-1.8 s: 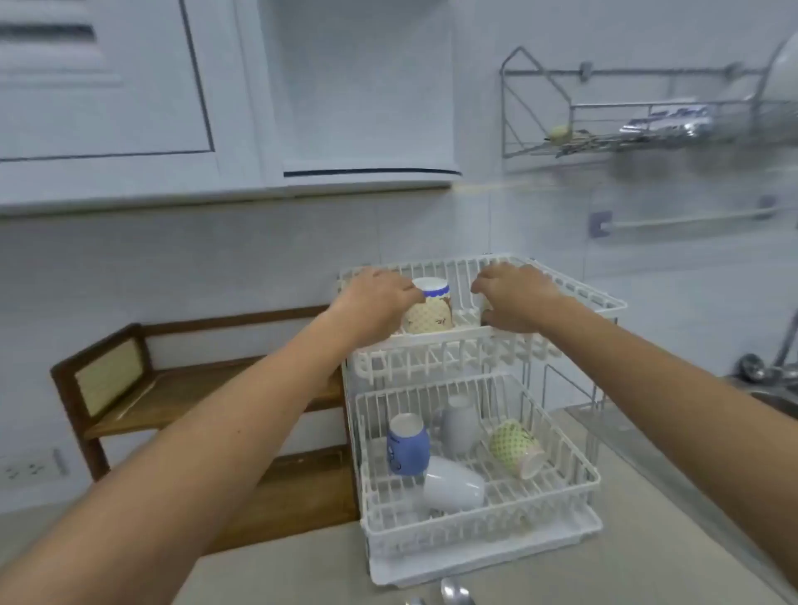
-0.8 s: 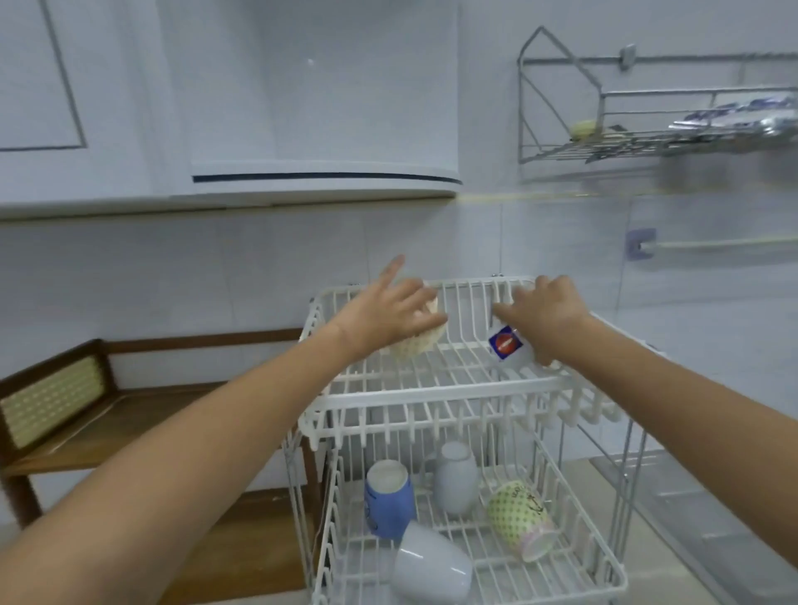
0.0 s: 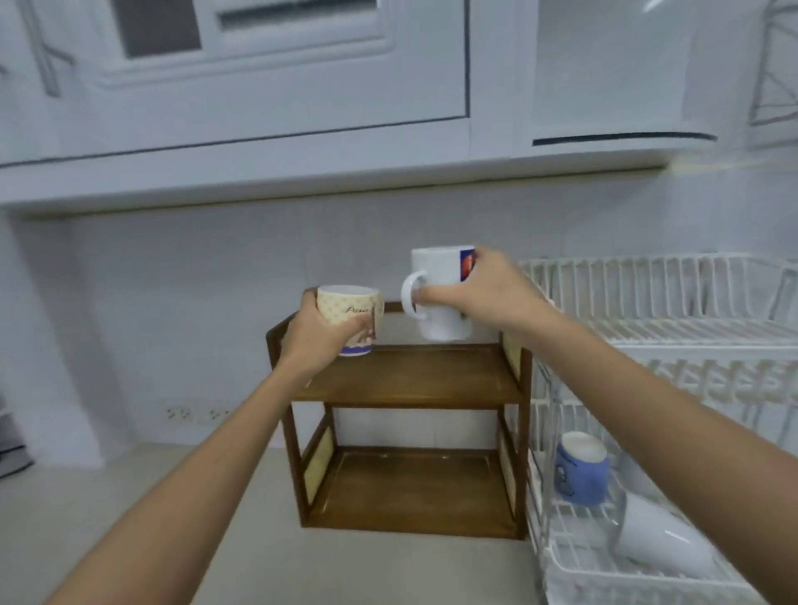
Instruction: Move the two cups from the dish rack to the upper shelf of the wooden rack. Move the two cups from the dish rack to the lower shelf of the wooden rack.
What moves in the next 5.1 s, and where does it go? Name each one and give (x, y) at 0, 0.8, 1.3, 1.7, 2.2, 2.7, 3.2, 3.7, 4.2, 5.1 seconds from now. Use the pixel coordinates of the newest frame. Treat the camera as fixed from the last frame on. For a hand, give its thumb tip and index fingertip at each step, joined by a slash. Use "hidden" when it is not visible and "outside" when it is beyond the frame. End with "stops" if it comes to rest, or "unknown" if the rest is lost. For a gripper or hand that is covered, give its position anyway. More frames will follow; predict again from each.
cream Eiffel Tower mug: (350, 318) (335, 345) stops
white mug with red and blue logo: (443, 292) (391, 345) stops
white Jotun mug: (661, 536) (661, 536) (661, 536) (661, 536) (661, 536) (658, 537) (645, 528) (656, 513) (498, 595) (344, 470)
green dotted anchor mug: (735, 509) (735, 509) (735, 509) (735, 509) (735, 509) (726, 498) (707, 494) (728, 482) (654, 556) (405, 476)
left hand: (367, 317)/(333, 295) (352, 347)/(313, 331) (353, 350)/(315, 333) (346, 367)/(313, 340) (569, 535)/(583, 513) (654, 508)/(581, 492) (660, 494)/(592, 501) (684, 513)/(633, 475) outside/(496, 530) (363, 472)/(321, 452)
right hand: (408, 294)/(438, 269) (369, 350)/(396, 327) (370, 359)/(393, 336) (388, 372)/(413, 348) (651, 543)/(631, 522) (743, 510)/(764, 484) (706, 519)/(743, 469) (716, 490)/(754, 450) outside/(646, 494) (379, 485)/(411, 436)

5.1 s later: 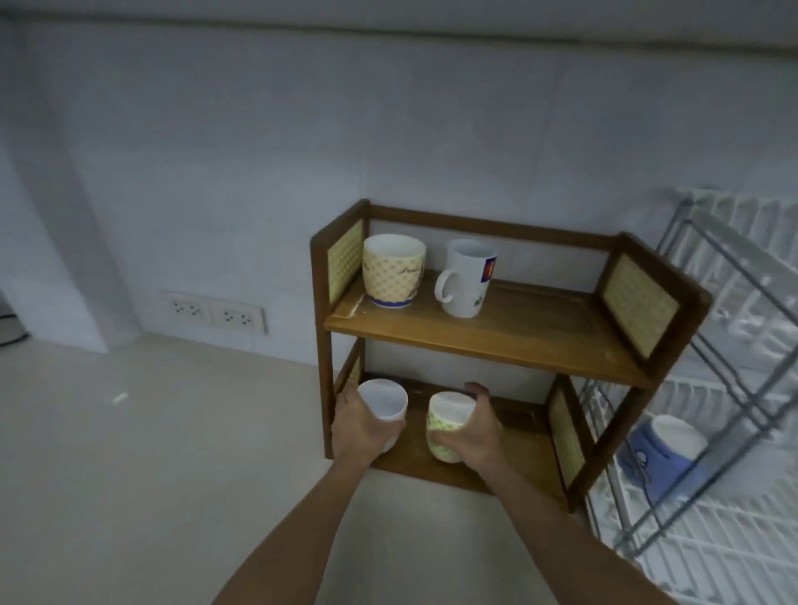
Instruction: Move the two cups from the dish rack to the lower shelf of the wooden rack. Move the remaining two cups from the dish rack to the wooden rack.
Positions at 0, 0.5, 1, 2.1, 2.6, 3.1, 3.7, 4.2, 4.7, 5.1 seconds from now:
blue cartoon mug: (661, 457) (661, 457) (661, 457) (661, 457) (668, 462) outside (537, 508) (470, 453) (480, 418) (502, 420)
white Jotun mug: (754, 468) (754, 468) (754, 468) hidden (751, 466) outside outside (582, 301) (566, 288) (565, 295)
left hand: (407, 419)/(357, 387) (404, 409)/(356, 378) (445, 482)/(436, 440) (683, 471)/(715, 452) (671, 462)/(674, 449) outside (570, 560)/(513, 464) (501, 480)/(452, 423) (505, 447)/(463, 392) (527, 448)/(483, 397)
right hand: (424, 436)/(463, 385) (415, 434)/(452, 385) (499, 493)/(512, 450) (763, 499)/(755, 486) (756, 470)/(757, 459) outside outside/(787, 519) (540, 296)/(597, 274) (539, 293)/(589, 271) (513, 563)/(534, 519)

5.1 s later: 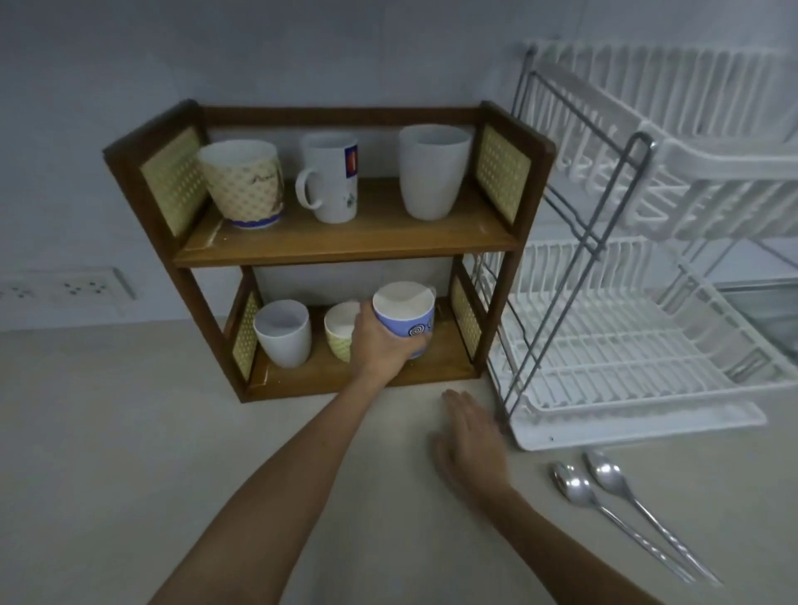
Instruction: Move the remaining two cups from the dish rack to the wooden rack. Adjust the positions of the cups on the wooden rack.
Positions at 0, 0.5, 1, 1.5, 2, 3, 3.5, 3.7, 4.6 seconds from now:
white mug with red and blue logo: (332, 177) (332, 177) (332, 177) (332, 177) (334, 181) (348, 180) stops
blue cartoon mug: (404, 317) (430, 324) stops
left hand: (430, 336)/(384, 301) (453, 344)/(410, 317) (437, 351)/(402, 320) (327, 187)/(339, 190) (287, 164)/(280, 138) (283, 171)/(256, 131) (366, 154)/(347, 122) (371, 160)/(354, 123) (374, 149)/(357, 125)
right hand: (435, 433)/(448, 394) (426, 459)/(443, 409) (428, 460)/(444, 410) (379, 242)/(367, 222) (346, 181)/(303, 128) (340, 169)/(324, 125) (392, 165)/(415, 132) (409, 173)/(399, 130) (447, 167)/(414, 128)

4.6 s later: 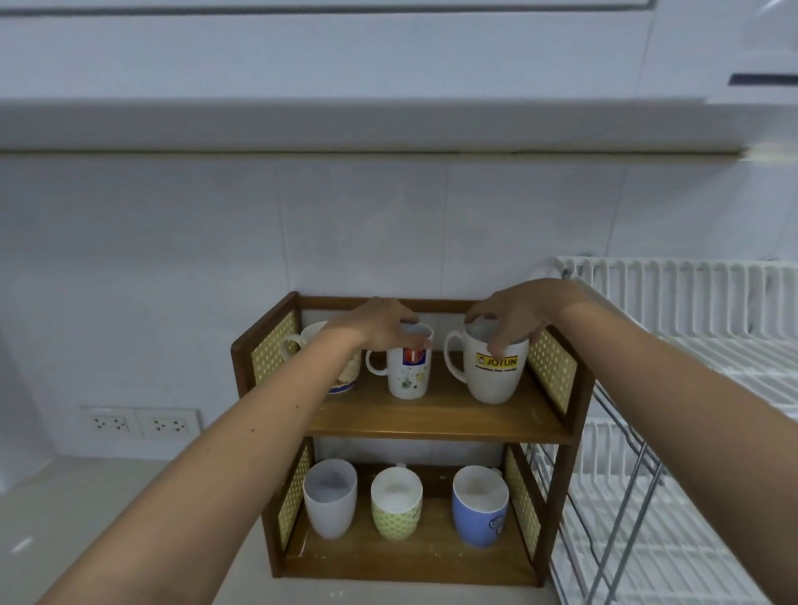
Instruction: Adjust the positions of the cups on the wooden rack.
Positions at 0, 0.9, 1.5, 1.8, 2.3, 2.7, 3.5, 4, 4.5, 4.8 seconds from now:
green dotted anchor mug: (397, 503) (397, 503) (391, 504) (404, 505) (408, 503) (406, 499) (416, 504) (415, 503) (415, 502) (409, 500)
left hand: (432, 339)/(419, 314) (351, 500)/(381, 477) (337, 494)/(338, 453) (358, 498)/(335, 449) (348, 506)/(343, 454) (363, 499)/(358, 445) (427, 509)/(410, 469) (426, 511)/(413, 471) (427, 508)/(414, 464) (431, 576)/(421, 525)
right hand: (497, 357)/(467, 319) (428, 508)/(430, 514) (376, 518)/(393, 461) (411, 525)/(387, 472) (409, 517)/(392, 474) (418, 493)/(414, 453) (480, 522)/(451, 475) (482, 518)/(463, 467) (475, 518)/(460, 459) outside/(477, 538)

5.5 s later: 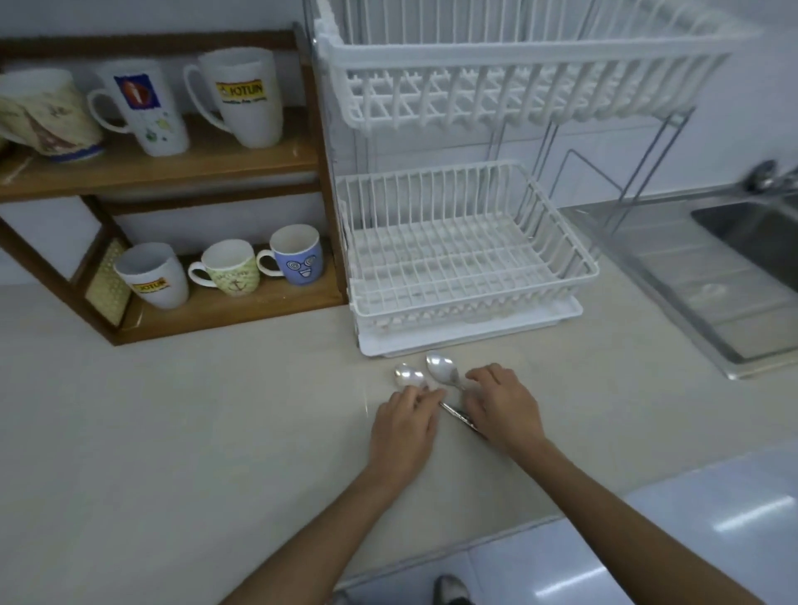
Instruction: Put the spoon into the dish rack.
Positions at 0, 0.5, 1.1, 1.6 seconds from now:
metal spoon: (439, 402) (399, 400) (403, 346) (381, 281)
metal spoon: (459, 385) (454, 397) (472, 293) (424, 267)
left hand: (431, 427)/(441, 404) (423, 417)/(417, 411) (448, 345)/(450, 340) (399, 271)/(400, 275)
right hand: (474, 398)/(474, 383) (468, 404)/(473, 400) (491, 299)/(497, 298) (435, 261)/(436, 262)

